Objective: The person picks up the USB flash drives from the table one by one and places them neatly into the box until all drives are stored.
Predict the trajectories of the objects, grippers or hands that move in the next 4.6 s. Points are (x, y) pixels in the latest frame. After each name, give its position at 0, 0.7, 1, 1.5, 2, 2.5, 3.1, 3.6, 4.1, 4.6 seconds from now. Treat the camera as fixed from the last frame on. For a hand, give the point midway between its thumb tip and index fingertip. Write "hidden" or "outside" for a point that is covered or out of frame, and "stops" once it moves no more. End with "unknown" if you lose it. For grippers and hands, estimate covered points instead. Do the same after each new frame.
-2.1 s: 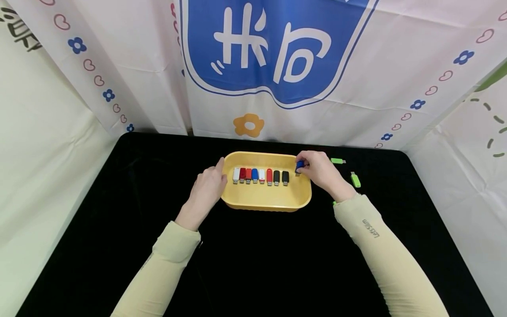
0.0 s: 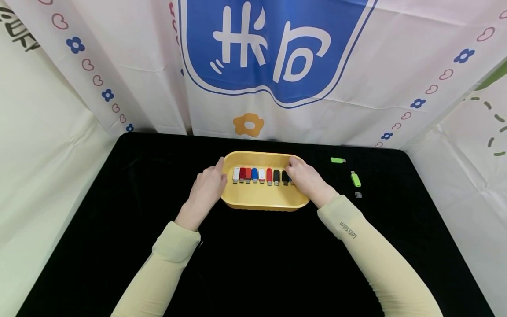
right hand: (283, 173) (284, 172) (285, 175) (286, 176) (283, 173) (286, 163) (321, 153) (343, 161) (349, 172) (348, 176)

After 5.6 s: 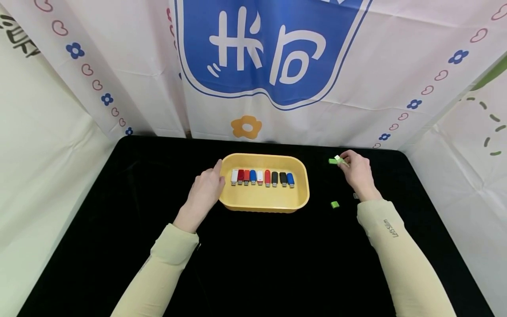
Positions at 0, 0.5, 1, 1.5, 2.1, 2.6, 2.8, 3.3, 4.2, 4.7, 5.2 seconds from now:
green USB flash drive: (342, 161) (333, 157) (320, 155) (307, 161) (296, 180) (293, 192) stops
right hand: (332, 161) (322, 155) (311, 154) (297, 162) (287, 179) (282, 192) (283, 193) (282, 195) (283, 199) stops

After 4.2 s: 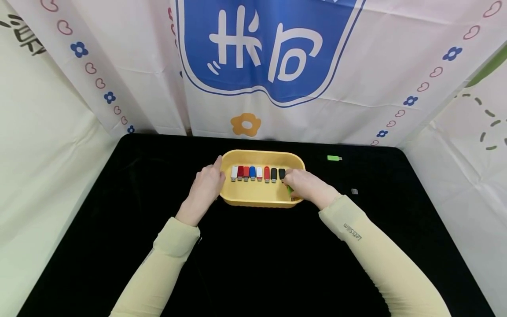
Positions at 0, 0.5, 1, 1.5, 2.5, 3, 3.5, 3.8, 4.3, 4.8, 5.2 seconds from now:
right hand: (282, 194) (283, 195) (282, 195) (282, 194) (293, 161) (325, 151) (328, 154) (324, 156) (325, 160) (330, 163) (323, 152)

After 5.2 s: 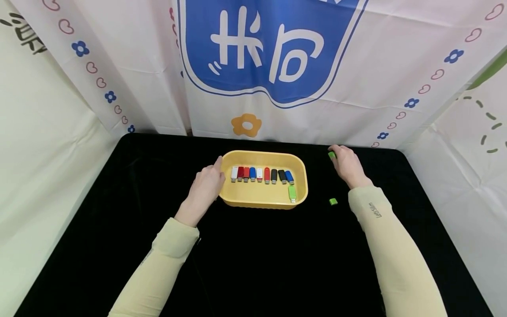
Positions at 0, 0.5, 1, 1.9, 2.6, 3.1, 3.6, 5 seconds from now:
green USB flash drive: (332, 156) (324, 150) (307, 150) (287, 176) (283, 189) stops
right hand: (323, 154) (316, 148) (299, 148) (278, 175) (274, 189) stops

